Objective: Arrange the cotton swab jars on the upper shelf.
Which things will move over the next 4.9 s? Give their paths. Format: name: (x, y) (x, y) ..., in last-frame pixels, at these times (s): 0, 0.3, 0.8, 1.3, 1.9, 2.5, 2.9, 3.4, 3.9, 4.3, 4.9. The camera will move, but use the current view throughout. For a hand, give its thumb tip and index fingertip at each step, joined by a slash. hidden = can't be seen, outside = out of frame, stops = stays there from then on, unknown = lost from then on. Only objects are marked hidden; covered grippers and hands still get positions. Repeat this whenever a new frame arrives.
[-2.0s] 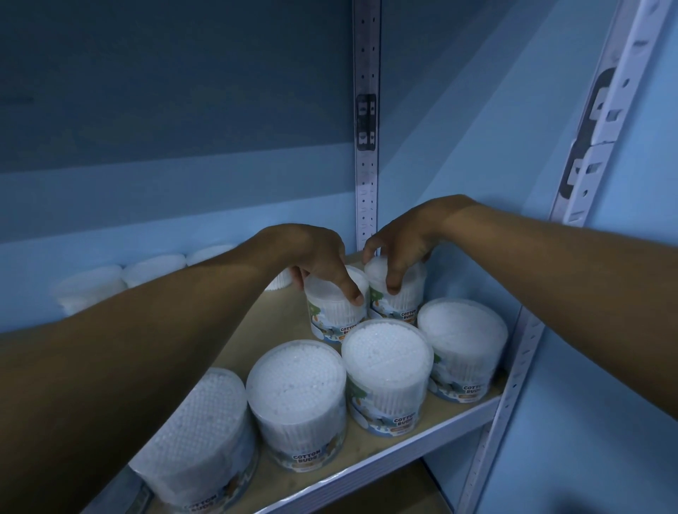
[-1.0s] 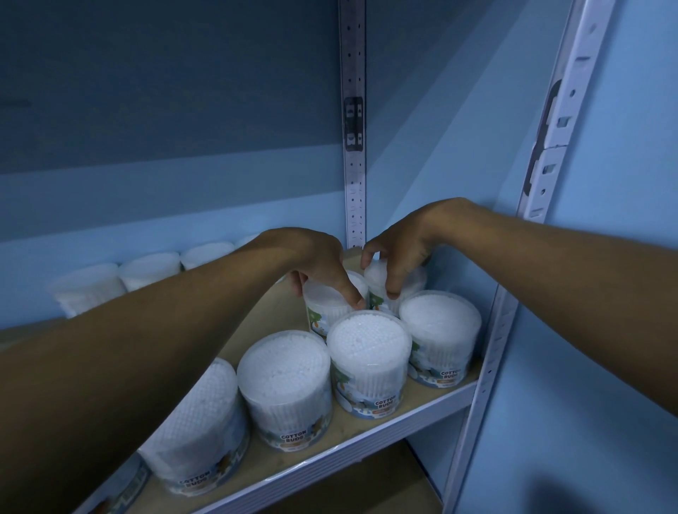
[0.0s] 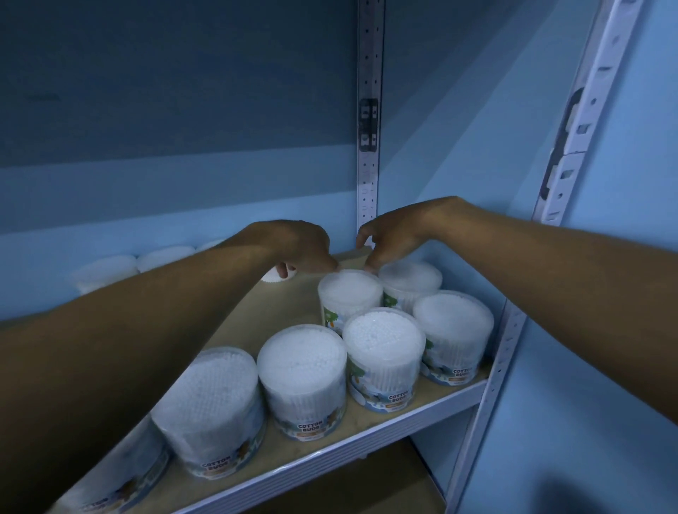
clear cotton swab jar: (211, 245) (211, 245) (211, 245) (212, 266) (212, 270) (205, 294) (192, 316) (191, 319) (175, 329) (173, 329) (168, 331)
clear cotton swab jar: (278, 271) (278, 271) (278, 271) (270, 258) (275, 262) (281, 284) (277, 297) (277, 299) (269, 306) stops
left hand: (338, 265)/(318, 260) (287, 266)/(270, 254) (240, 269)/(236, 233) (237, 271)/(237, 233) (241, 275)/(241, 239) (246, 291)/(241, 256) (244, 310)/(235, 270) (244, 300)/(234, 267) (238, 304)/(220, 271) (222, 319)/(223, 284) (214, 325)/(221, 288)
right hand: (365, 272)/(358, 247) (329, 273)/(325, 249) (289, 267)/(284, 234) (260, 265)/(265, 224) (266, 264)/(269, 231) (266, 285)/(270, 253) (268, 302)/(264, 266) (254, 294)/(268, 261) (256, 305)/(246, 261) (263, 306)/(259, 271) (256, 309)/(259, 273)

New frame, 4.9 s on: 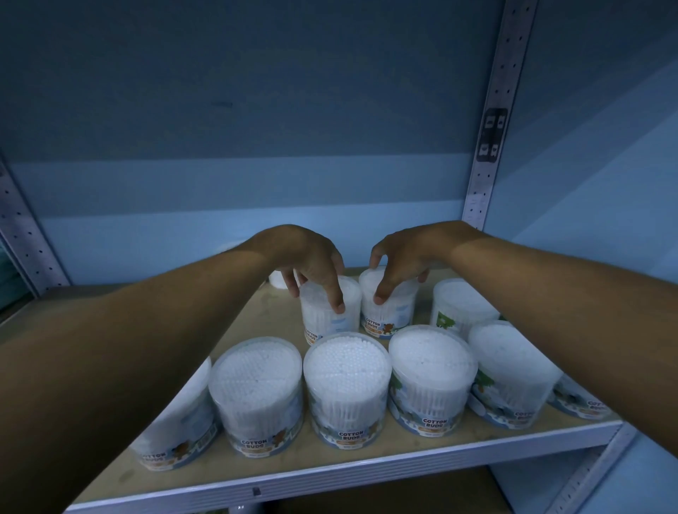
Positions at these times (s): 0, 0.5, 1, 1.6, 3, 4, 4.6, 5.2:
clear cotton swab jar: (388, 304) (386, 306) (389, 306) (396, 308) (402, 312) (374, 323) stops
clear cotton swab jar: (228, 248) (228, 248) (228, 248) (228, 248) (228, 248) (228, 248) (237, 267) (238, 273)
clear cotton swab jar: (280, 280) (280, 280) (280, 280) (280, 280) (280, 280) (280, 280) (281, 263) (282, 268)
left hand: (342, 312)/(340, 279) (358, 302)/(326, 279) (352, 314)/(334, 283) (356, 322)/(334, 289) (364, 320)/(334, 293) (253, 281)/(250, 247) (254, 268)/(242, 240) (253, 263)/(241, 241)
right hand: (374, 304)/(372, 270) (396, 305)/(363, 274) (382, 308)/(363, 274) (391, 317)/(365, 280) (385, 315)/(368, 285) (296, 282)/(295, 251) (266, 269)/(277, 232) (273, 266)/(280, 238)

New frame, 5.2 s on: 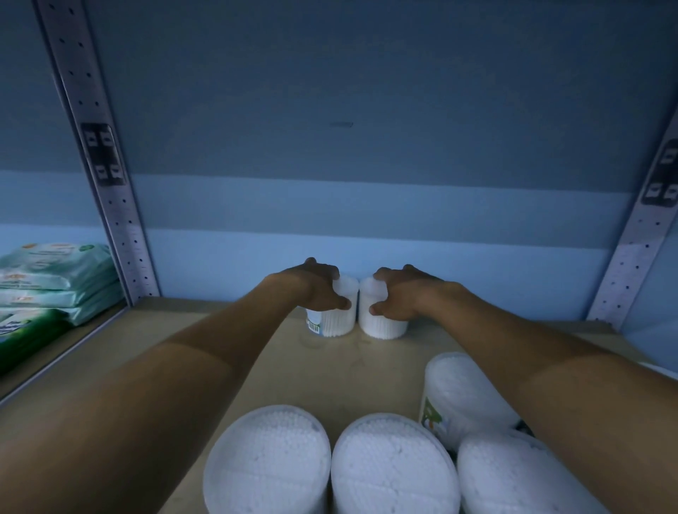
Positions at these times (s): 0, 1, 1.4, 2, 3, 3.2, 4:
clear cotton swab jar: (332, 308) (320, 370) (307, 374) (292, 373) (298, 385) (296, 384) (288, 392)
clear cotton swab jar: (382, 309) (389, 360) (381, 361) (371, 364) (380, 370) (380, 370) (379, 377)
left hand: (350, 299)/(335, 272) (342, 355)/(324, 300) (341, 350)/(308, 318) (320, 366)/(304, 310) (335, 377)/(305, 335) (338, 369)/(302, 327) (329, 385)/(307, 341)
right hand: (372, 306)/(379, 273) (360, 353)/(379, 307) (370, 361)/(368, 305) (351, 364)/(360, 314) (384, 384)/(350, 327) (374, 380)/(347, 320) (361, 394)/(348, 336)

